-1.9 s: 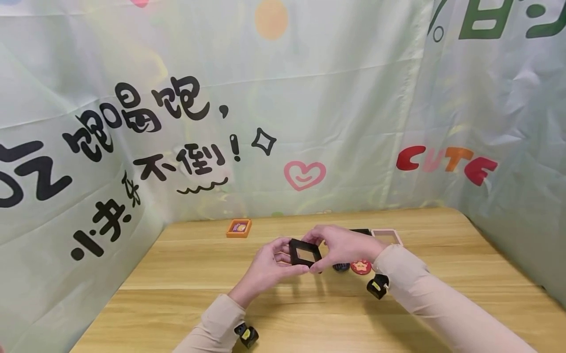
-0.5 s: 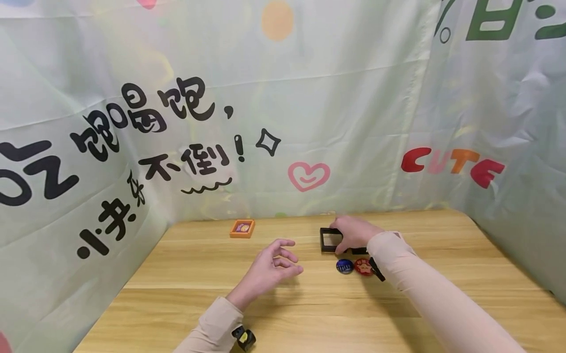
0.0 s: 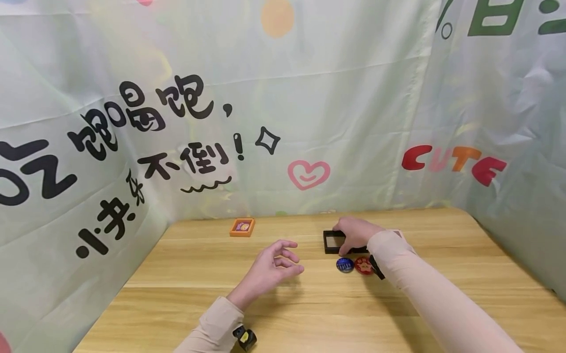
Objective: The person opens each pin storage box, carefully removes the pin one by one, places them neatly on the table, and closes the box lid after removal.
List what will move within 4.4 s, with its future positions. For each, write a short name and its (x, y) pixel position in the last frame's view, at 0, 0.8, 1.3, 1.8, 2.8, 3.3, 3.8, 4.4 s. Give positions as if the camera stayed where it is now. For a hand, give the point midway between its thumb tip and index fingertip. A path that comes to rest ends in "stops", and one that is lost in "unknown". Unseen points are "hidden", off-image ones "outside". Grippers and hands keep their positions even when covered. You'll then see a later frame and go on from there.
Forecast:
left hand: (306, 258) (310, 260) (309, 260) (306, 258) (294, 255) (281, 247) (253, 235) (246, 239)
right hand: (341, 244) (342, 245) (343, 247) (343, 245) (345, 247) (344, 247) (323, 241) (286, 247)

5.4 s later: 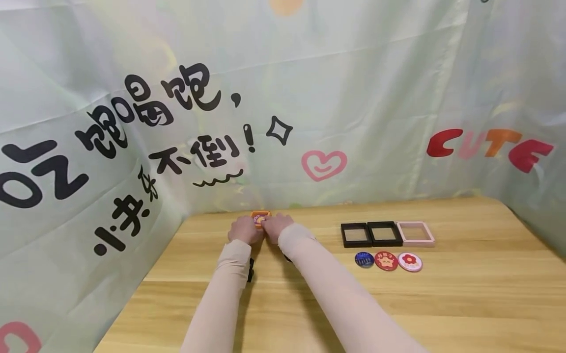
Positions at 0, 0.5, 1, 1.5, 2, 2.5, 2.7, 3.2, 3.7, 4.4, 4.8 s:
orange square pin box: (260, 219) (261, 222) (263, 224) (265, 227) (266, 228) (268, 233) (269, 233) (272, 239) (275, 246) (283, 257) (289, 265)
purple round pin with yellow cartoon: (260, 220) (260, 223) (262, 225) (265, 228) (266, 230) (269, 235) (270, 236) hidden hidden hidden hidden
left hand: (262, 230) (260, 232) (261, 235) (264, 238) (265, 240) (270, 244) (270, 246) (277, 250) (281, 255) (291, 265) (294, 271)
right hand: (271, 233) (273, 235) (273, 237) (277, 241) (278, 243) (280, 245) (280, 247) (285, 250) (289, 254) (296, 268) (302, 275)

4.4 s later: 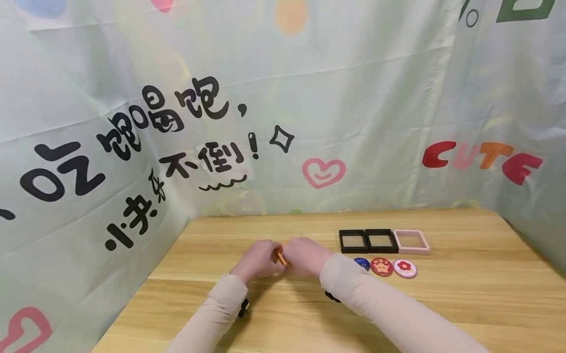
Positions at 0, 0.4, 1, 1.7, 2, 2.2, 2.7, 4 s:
orange square pin box: (281, 256) (286, 263) (297, 270) (299, 272) (301, 272) (304, 271) (315, 266) (316, 267)
purple round pin with yellow cartoon: hidden hidden (299, 270) (301, 272) (303, 272) (305, 272) (316, 268) (316, 269)
left hand: (289, 267) (292, 273) (299, 274) (299, 279) (300, 277) (303, 277) (316, 273) (318, 273)
right hand: (294, 268) (299, 275) (308, 281) (308, 278) (308, 276) (311, 276) (321, 273) (330, 276)

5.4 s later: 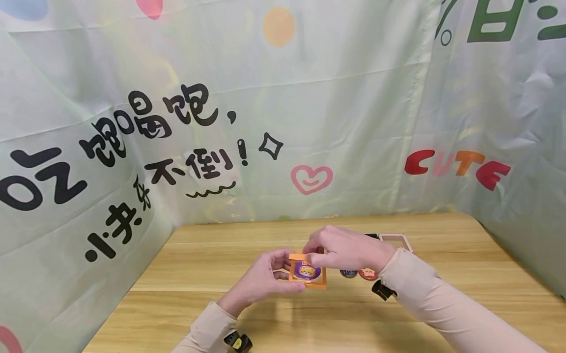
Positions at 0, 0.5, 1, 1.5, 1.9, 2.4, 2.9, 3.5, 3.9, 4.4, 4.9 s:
orange square pin box: (308, 271) (308, 266) (308, 263) (310, 262) (311, 260) (310, 258) (304, 255) stops
left hand: (310, 275) (308, 276) (309, 275) (309, 277) (310, 278) (309, 276) (304, 272) (301, 267) (302, 267) (303, 267) (305, 270)
right hand: (316, 264) (315, 255) (315, 251) (313, 245) (315, 242) (313, 239) (325, 232) (328, 240) (315, 253) (307, 263) (305, 269)

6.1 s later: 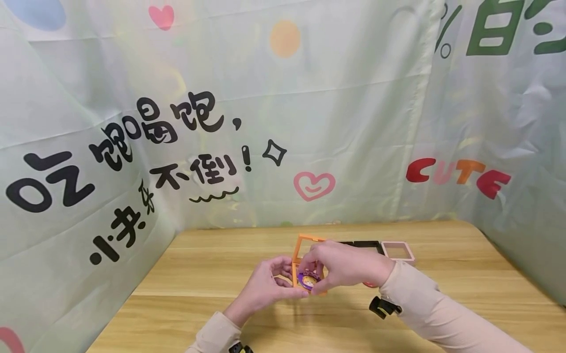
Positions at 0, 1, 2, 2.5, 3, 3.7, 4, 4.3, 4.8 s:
purple round pin with yellow cartoon: (308, 280) (310, 282) (317, 274) (320, 272) (325, 267) (329, 268) (330, 269) stops
left hand: (309, 281) (309, 281) (303, 277) (297, 274) (293, 271) (294, 273) stops
right hand: (310, 289) (312, 289) (319, 283) (322, 279) (327, 275) (331, 276) (332, 277) (332, 278) (333, 281)

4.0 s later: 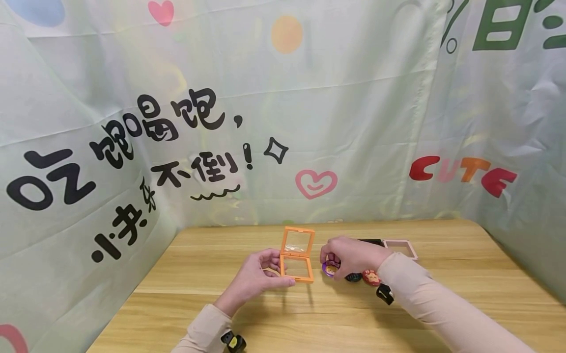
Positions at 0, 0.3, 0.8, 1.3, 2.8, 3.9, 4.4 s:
orange square pin box: (297, 255) (298, 256) (298, 257) (300, 258) (303, 259) (305, 267) (305, 265)
right hand: (334, 276) (334, 277) (335, 280) (335, 281) (324, 257) (310, 272) (310, 268)

